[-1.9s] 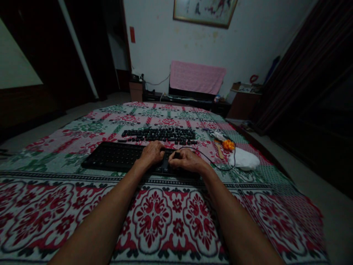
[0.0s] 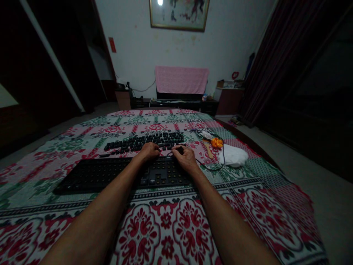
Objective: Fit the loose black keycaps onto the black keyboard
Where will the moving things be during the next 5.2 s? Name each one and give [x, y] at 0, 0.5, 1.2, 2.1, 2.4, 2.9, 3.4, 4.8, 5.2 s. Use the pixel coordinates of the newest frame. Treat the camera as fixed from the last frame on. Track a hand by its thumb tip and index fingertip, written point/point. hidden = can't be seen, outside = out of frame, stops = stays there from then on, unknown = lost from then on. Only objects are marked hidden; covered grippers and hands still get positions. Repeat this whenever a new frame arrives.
black keyboard: [128, 174] [128, 174] [128, 174] [131, 172] [137, 171] [141, 171] [139, 173] [136, 175] [136, 175]
small black-handled prying tool: [180, 150] [180, 151] [180, 151] [183, 149] [181, 150] [185, 148] [178, 149] [171, 167] [170, 167]
left hand: [159, 153]/[160, 153] [158, 151]/[159, 150] [157, 151]/[160, 148] [103, 154]/[105, 152] [90, 162]/[90, 162] [92, 164]/[91, 163] [123, 158]/[122, 151] [158, 190]/[160, 168] [158, 189]/[160, 168]
right hand: [174, 150]/[172, 151] [174, 150]/[172, 151] [174, 150]/[172, 151] [176, 149]/[174, 150] [173, 151]/[174, 150] [177, 149]/[177, 150] [169, 153]/[169, 154] [165, 177]/[164, 177] [164, 177]/[162, 178]

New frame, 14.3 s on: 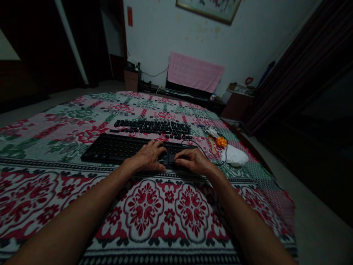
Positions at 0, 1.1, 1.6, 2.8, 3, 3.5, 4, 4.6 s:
small black-handled prying tool: [182, 157] [180, 158] [182, 156] [177, 154] [171, 152] [179, 151] [172, 154] [174, 152]
right hand: [177, 162]/[175, 161] [175, 161]/[173, 162] [179, 159]/[177, 159] [172, 160]/[171, 162] stops

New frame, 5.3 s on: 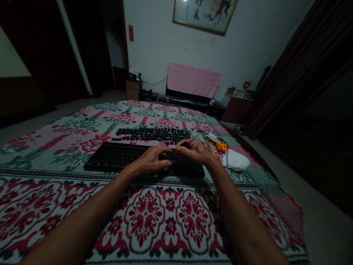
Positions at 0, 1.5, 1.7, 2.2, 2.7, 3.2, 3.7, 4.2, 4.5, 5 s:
small black-handled prying tool: [185, 145] [185, 148] [185, 148] [184, 148] [184, 149] [184, 149] [184, 148] [177, 154] [173, 156] [169, 159]
black keycap: [172, 156] [163, 143] [162, 143] [160, 143] [163, 144] [164, 143] hidden hidden hidden hidden
left hand: [170, 164]/[173, 153] [162, 146]/[164, 144] [161, 147]/[162, 146] [160, 147]/[159, 145] [162, 145]/[163, 143] [163, 144]/[163, 141] [161, 144]/[161, 141] [152, 152]/[152, 148] stops
right hand: [177, 150]/[176, 153] [179, 147]/[177, 149] [178, 147]/[176, 150] [178, 148]/[176, 150] [178, 148]/[176, 150] [178, 148]/[176, 150] [178, 148]/[176, 150] [170, 158]/[168, 160] [168, 160]/[165, 159] [166, 162]/[163, 162]

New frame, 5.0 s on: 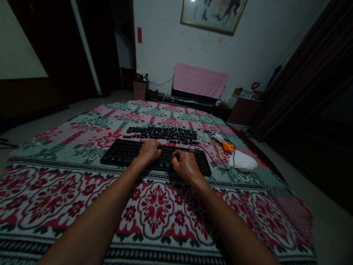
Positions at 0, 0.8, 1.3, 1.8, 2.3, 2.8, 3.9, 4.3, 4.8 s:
left hand: [160, 150]/[160, 147] [160, 150]/[161, 148] [160, 150]/[162, 148] [161, 149]/[162, 148] [160, 150]/[162, 148] [160, 150]/[162, 147] [164, 171]/[164, 147] [171, 162]/[174, 160] [173, 161]/[173, 163]
right hand: [175, 158]/[171, 158] [174, 158]/[170, 158] [175, 161]/[174, 160] [176, 162]/[174, 161] [175, 165]/[173, 165] [175, 164]/[175, 164] [175, 164]/[173, 163] [179, 157]/[177, 156] [180, 157]/[177, 156]

